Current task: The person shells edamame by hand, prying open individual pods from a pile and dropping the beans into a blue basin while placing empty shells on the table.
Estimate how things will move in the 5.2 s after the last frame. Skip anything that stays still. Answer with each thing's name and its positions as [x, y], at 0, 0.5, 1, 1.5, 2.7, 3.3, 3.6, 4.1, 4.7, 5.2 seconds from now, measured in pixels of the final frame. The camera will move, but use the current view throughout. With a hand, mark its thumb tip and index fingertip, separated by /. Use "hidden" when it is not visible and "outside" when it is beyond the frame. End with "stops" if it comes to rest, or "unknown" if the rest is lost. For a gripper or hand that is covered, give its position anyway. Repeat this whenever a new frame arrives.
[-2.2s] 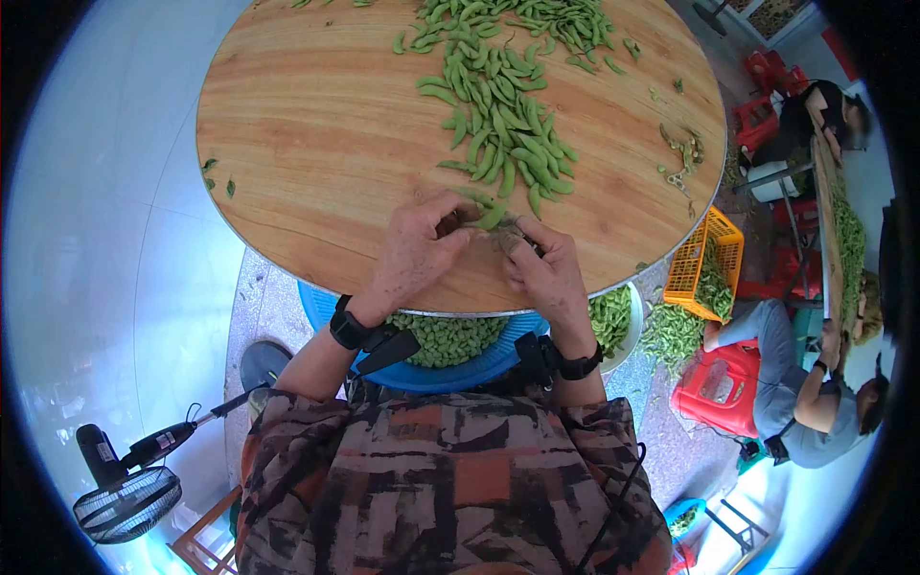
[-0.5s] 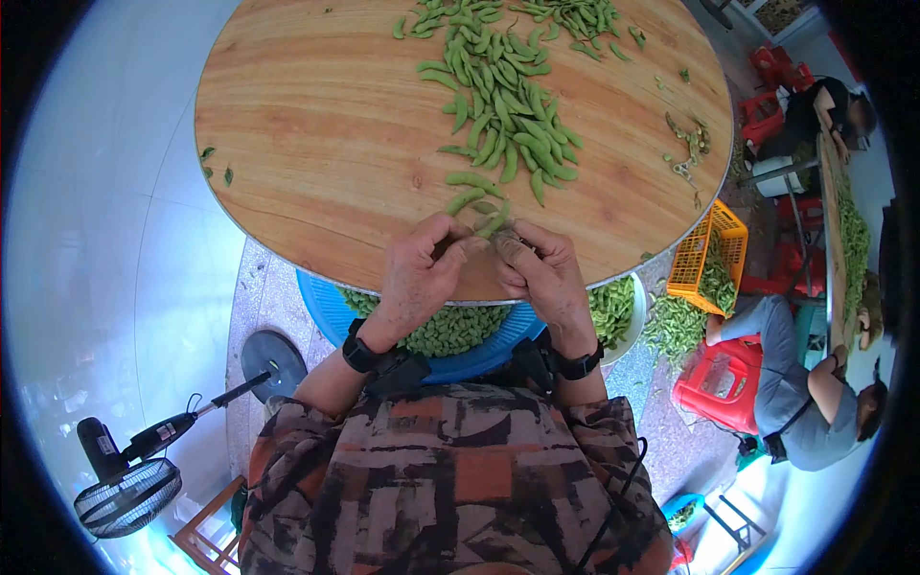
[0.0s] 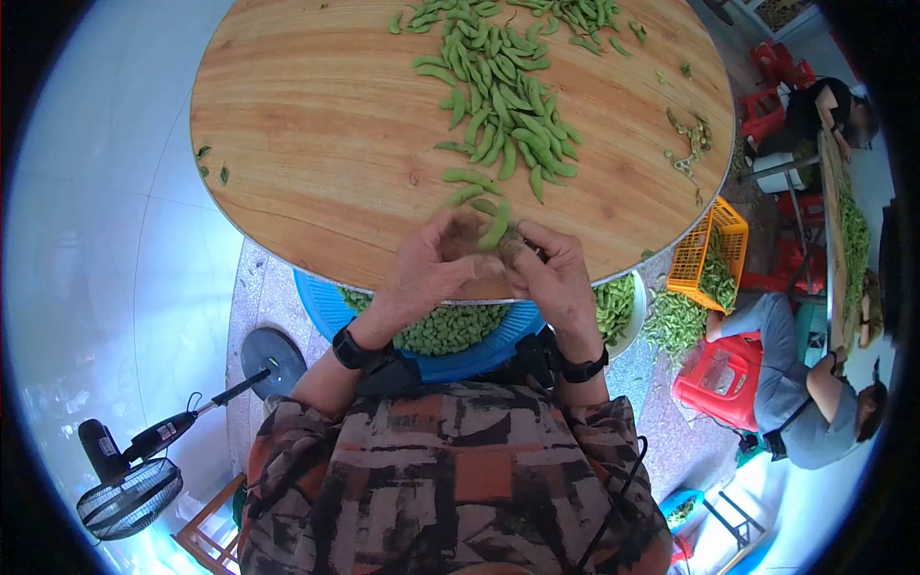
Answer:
green edamame pod: [496, 227] [474, 239] hidden hidden hidden hidden hidden hidden hidden hidden
curved green edamame pod: [463, 194] [463, 194] [456, 197] [478, 217] [491, 235] [467, 224] [453, 228] [473, 242] [506, 232] [621, 321]
left hand: [487, 255]/[491, 235] [458, 245]/[480, 237] [449, 236]/[452, 212] [456, 232]/[459, 230] [483, 233]/[478, 224] [454, 209]/[475, 205] [456, 212]/[472, 209] [462, 218]/[479, 213] [463, 226]/[482, 219] [454, 292]/[482, 286]
right hand: [505, 244]/[490, 247] [494, 258]/[483, 254] [623, 322]/[612, 303] [498, 238]/[479, 235] [514, 252]/[503, 240] [489, 248]/[494, 218] [484, 251]/[483, 221] [484, 257]/[479, 219] [516, 234]/[501, 207] [610, 313]/[598, 294]

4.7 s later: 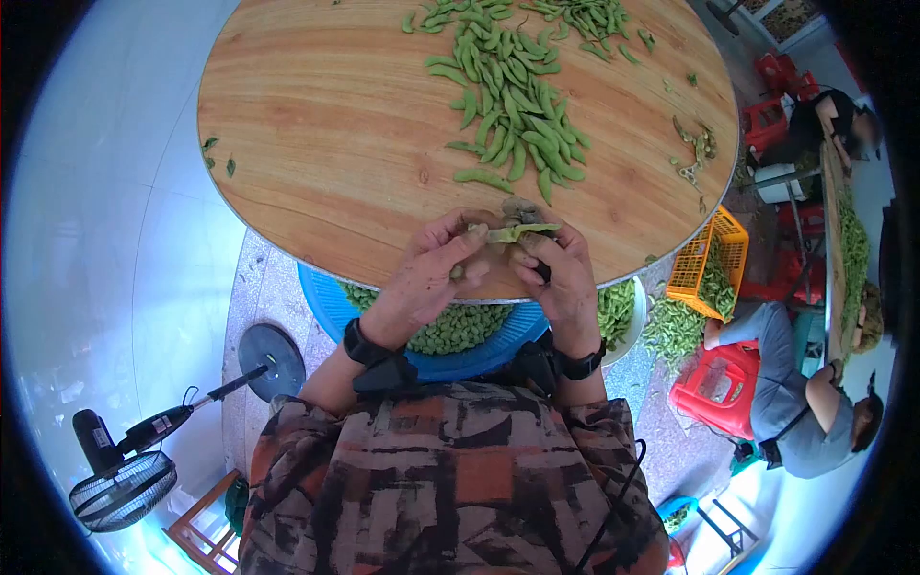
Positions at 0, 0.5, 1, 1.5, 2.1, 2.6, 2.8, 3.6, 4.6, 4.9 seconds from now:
curved green edamame pod: [517, 231] [627, 323] hidden hidden hidden hidden hidden hidden hidden hidden
long green edamame pod: [483, 177] [483, 177] [504, 183] [511, 220] [511, 242] [501, 239] [490, 246] [493, 213] [503, 225] [549, 246]
left hand: [474, 225]/[492, 218] [463, 290]/[490, 285] [478, 190]/[488, 176] [482, 238]/[480, 228] [483, 236]/[490, 246] [495, 239]/[478, 234] [483, 242]/[471, 238] [494, 222]/[515, 207] [485, 230]/[501, 231] [471, 251]/[490, 238]
right hand: [525, 234]/[511, 208] [616, 315]/[604, 296] [558, 234]/[548, 213] [518, 233]/[502, 230] [532, 241]/[513, 231] [509, 260]/[501, 244] [509, 261]/[497, 241] [504, 235]/[506, 207] [522, 233]/[516, 238] [566, 251]/[553, 235]

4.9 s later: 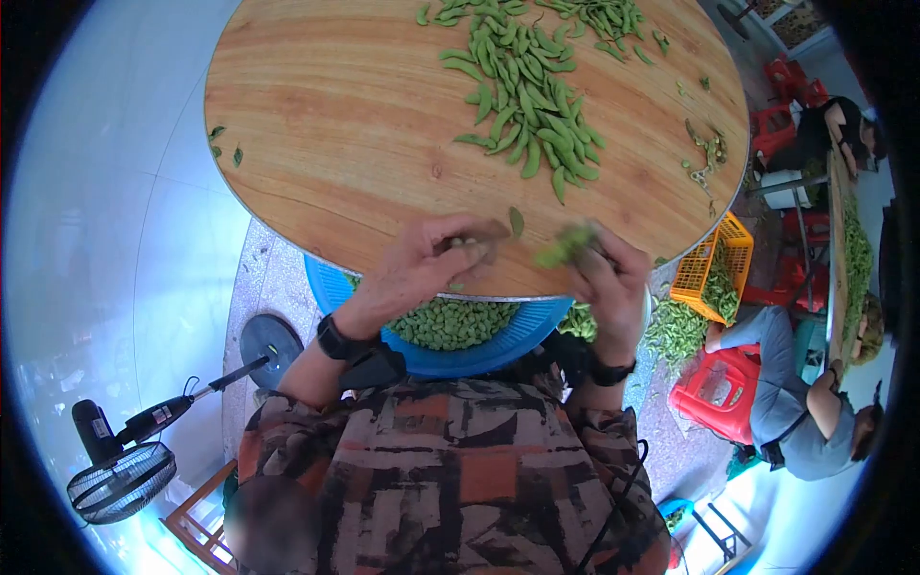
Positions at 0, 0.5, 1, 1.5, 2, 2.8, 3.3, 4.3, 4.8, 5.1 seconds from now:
small green edamame pod: [474, 139] [474, 139] [496, 182] [514, 225] [521, 232] [502, 239] [529, 235] hidden hidden hidden
plump green edamame pod: [532, 158] [532, 158] [532, 158] [532, 158] [532, 158] [532, 158] [532, 158] [514, 206] [523, 226] [524, 238]
left hand: [486, 249]/[505, 236] [473, 264]/[482, 259] [485, 189]/[488, 183] [497, 231]/[500, 227] [503, 239]/[507, 239] [484, 251]/[492, 245] [491, 249]/[515, 240] [495, 229]/[498, 215] [498, 243]/[496, 232] [508, 255]/[508, 241]
right hand: [581, 251]/[568, 235] [647, 299]/[634, 286] [566, 229]/[555, 211] [528, 232]/[516, 215] [538, 240]/[520, 223] [519, 257]/[515, 238] [549, 250]/[542, 227] [549, 216]/[530, 208] [549, 233]/[531, 224] [550, 239]/[531, 230]

